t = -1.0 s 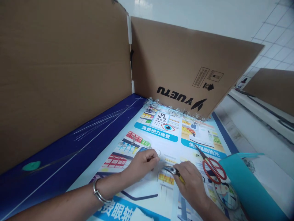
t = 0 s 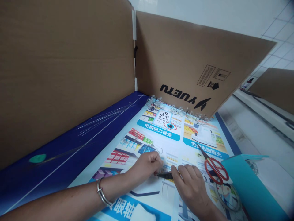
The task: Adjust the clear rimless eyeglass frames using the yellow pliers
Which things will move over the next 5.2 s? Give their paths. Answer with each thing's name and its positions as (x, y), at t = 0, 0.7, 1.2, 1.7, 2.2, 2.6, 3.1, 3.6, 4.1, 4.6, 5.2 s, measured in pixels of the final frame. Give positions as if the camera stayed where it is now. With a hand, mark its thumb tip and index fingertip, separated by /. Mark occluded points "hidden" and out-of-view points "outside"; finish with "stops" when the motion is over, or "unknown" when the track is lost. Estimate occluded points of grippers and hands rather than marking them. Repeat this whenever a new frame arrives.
yellow-handled pliers: (171, 176) (171, 181) (183, 168) (187, 165) (187, 166) (185, 166) (183, 167) (185, 167) (181, 175) (182, 173) (182, 169)
small bent silver wire: (158, 171) (162, 173) (165, 163) (178, 165) hidden hidden hidden hidden hidden hidden hidden
small bent silver wire: hidden hidden hidden hidden hidden hidden hidden hidden hidden (175, 171) (167, 163)
left hand: (161, 163)/(159, 167) (162, 168)/(162, 173) (163, 162)/(163, 165) (174, 165)/(175, 168) (170, 190)/(175, 186) (167, 190)/(170, 192) (167, 194)/(169, 194) (161, 185)/(169, 186) (169, 174)/(172, 177) (175, 171)/(175, 173) (169, 155)/(168, 163)
right hand: (176, 175)/(172, 168) (172, 183)/(172, 182) (181, 168)/(178, 167) (183, 165)/(181, 165) (183, 166)/(181, 166) (181, 167)/(180, 167) (179, 167)/(179, 168) (180, 168)/(179, 169) (176, 175)/(180, 182) (176, 175)/(179, 180) (183, 170)/(180, 165)

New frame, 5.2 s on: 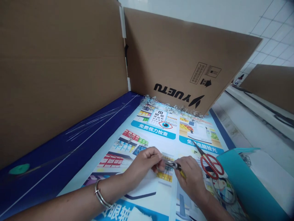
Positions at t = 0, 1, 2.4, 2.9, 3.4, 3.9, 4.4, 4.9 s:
yellow-handled pliers: (177, 167) (175, 168) (174, 169) (174, 169) (174, 170) (173, 169) (174, 172) (176, 180)
small bent silver wire: (161, 163) (157, 165) (158, 166) (158, 166) (158, 166) (158, 165) (158, 166) (160, 172)
left hand: (163, 154)/(162, 162) (161, 154)/(160, 162) (160, 155)/(158, 163) (161, 155)/(158, 163) (160, 155)/(158, 163) (161, 155)/(159, 162) (162, 157)/(160, 163) (163, 166)/(162, 171)
right hand: (178, 169)/(175, 164) (180, 168)/(175, 162) (179, 167)/(175, 162) (178, 168)/(174, 162) (178, 168)/(174, 164) (177, 169)/(174, 164) (176, 174)/(174, 173) (175, 185)/(183, 190)

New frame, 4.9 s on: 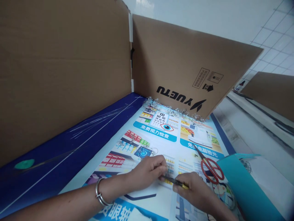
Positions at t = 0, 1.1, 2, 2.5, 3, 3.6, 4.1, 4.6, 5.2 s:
yellow-handled pliers: (177, 182) (177, 172) (172, 176) (171, 177) (170, 177) (170, 177) (170, 177) (169, 179) (171, 182)
small bent silver wire: (163, 174) (165, 166) (159, 171) (158, 171) (158, 172) (158, 172) (159, 172) (159, 172) (161, 172)
left hand: (165, 167)/(164, 173) (165, 162)/(163, 168) (165, 160)/(160, 167) (164, 161)/(159, 168) (164, 162)/(159, 169) (164, 161)/(158, 168) (164, 163)/(159, 169) stops
right hand: (176, 187)/(184, 192) (178, 173)/(175, 168) (177, 174)/(173, 168) (176, 175)/(171, 169) (176, 174)/(171, 169) (176, 175)/(171, 169) (175, 175)/(171, 171) (174, 181)/(171, 181) (171, 185)/(172, 188)

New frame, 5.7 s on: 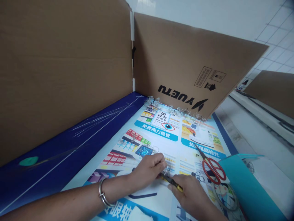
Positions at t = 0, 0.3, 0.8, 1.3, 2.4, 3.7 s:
yellow-handled pliers: (174, 183) (175, 185) (176, 190) (178, 191) (178, 180) (180, 174)
small bent silver wire: (164, 172) (166, 174) (165, 179) (166, 182) (165, 170) (159, 170)
left hand: (166, 164)/(162, 171) (166, 165)/(164, 172) (168, 170)/(165, 177) (169, 174)/(166, 182) (165, 164)/(163, 169) (155, 170)/(155, 167)
right hand: (171, 184)/(175, 190) (171, 188)/(180, 196) (172, 199)/(176, 208) (174, 203)/(178, 212) (176, 182)/(172, 192) (180, 174)/(175, 182)

